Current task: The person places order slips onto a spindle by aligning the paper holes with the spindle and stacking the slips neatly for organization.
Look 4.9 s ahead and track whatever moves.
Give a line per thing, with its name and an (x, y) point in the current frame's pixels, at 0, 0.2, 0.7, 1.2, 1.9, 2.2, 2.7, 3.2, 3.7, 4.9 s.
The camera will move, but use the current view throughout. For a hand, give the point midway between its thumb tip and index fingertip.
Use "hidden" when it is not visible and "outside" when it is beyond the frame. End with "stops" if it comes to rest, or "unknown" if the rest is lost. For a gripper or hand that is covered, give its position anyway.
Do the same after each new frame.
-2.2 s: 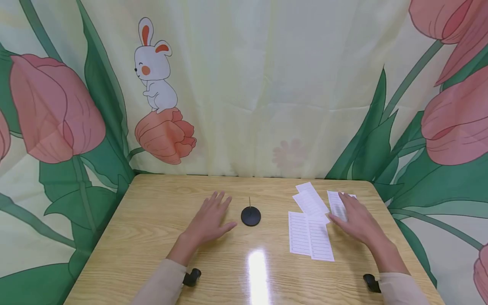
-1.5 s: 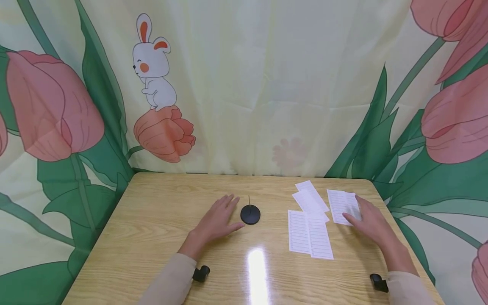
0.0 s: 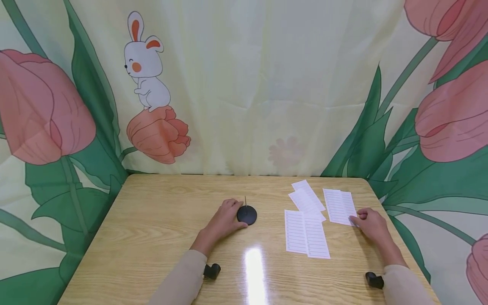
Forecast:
white printed order slip: (348, 208) (348, 208) (348, 208) (351, 207) (349, 205) (350, 204) (352, 200) (357, 197) (345, 194) (321, 187)
left hand: (248, 214) (248, 216) (248, 216) (248, 216) (248, 216) (249, 216) (249, 216) (248, 216) (249, 216) (242, 201)
right hand: (360, 217) (360, 218) (359, 219) (359, 217) (362, 217) (364, 215) (369, 211) (374, 207) (362, 203) (336, 194)

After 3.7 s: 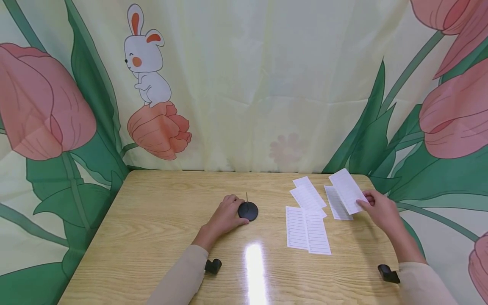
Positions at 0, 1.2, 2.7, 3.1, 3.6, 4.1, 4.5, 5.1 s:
white printed order slip: (348, 191) (321, 185) (278, 190) (274, 192) (271, 193) stops
left hand: (250, 212) (243, 197) (258, 181) (255, 183) (252, 186) (249, 188) stops
right hand: (364, 200) (338, 191) (294, 196) (289, 196) (287, 195) stops

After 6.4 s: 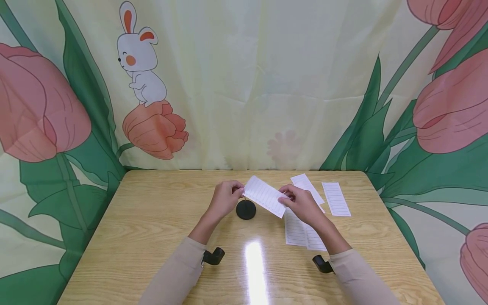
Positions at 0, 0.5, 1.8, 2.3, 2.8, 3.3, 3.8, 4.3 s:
white printed order slip: (265, 197) (265, 200) (263, 213) (263, 217) stops
left hand: (247, 190) (247, 193) (247, 203) (247, 204) (247, 204) (246, 203) (248, 206) (247, 209)
right hand: (281, 198) (282, 202) (279, 217) (278, 222) (280, 221) (299, 213) (327, 205) (344, 203)

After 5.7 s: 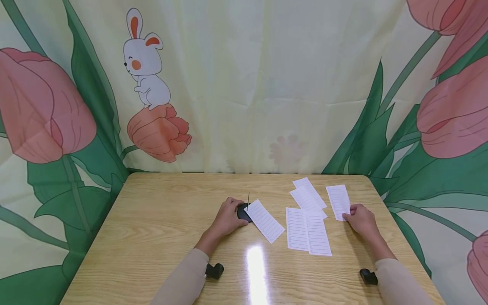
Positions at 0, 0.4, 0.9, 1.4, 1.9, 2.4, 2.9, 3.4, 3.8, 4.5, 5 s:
white printed order slip: (339, 202) (341, 202) (341, 202) (343, 196) (340, 190) (329, 187) (316, 185) (300, 187) (291, 189) (278, 190) (274, 193)
left hand: (249, 213) (249, 213) (249, 213) (249, 213) (248, 213) (249, 212) (246, 204) (250, 188) (258, 180) (257, 181) (254, 184)
right hand: (353, 214) (354, 215) (356, 211) (358, 205) (354, 198) (346, 192) (333, 189) (319, 191) (309, 191) (295, 193) (289, 199)

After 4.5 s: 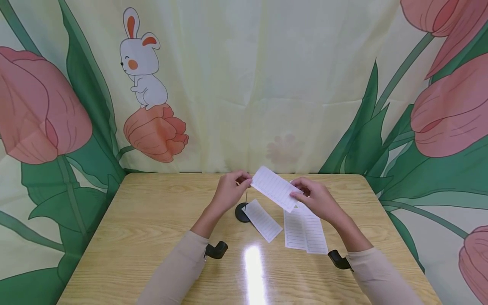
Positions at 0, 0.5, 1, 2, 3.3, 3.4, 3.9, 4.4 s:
white printed order slip: (276, 189) (271, 193) (270, 195) (271, 197) (271, 201) (271, 200) (270, 204) (267, 208)
left hand: (255, 181) (252, 183) (250, 187) (250, 189) (251, 192) (251, 192) (251, 195) (250, 197)
right hand: (293, 193) (287, 199) (286, 199) (286, 200) (286, 203) (286, 204) (285, 207) (283, 213)

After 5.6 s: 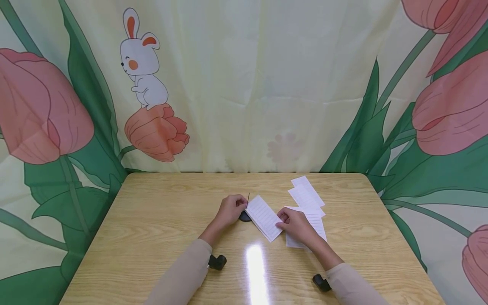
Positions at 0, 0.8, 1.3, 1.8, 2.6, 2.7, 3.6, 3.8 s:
white printed order slip: (317, 226) (317, 226) (317, 226) (317, 226) (317, 226) (315, 235) (323, 237) (324, 238)
right hand: (280, 223) (279, 226) (286, 220) (311, 216) (327, 228) (327, 230) stops

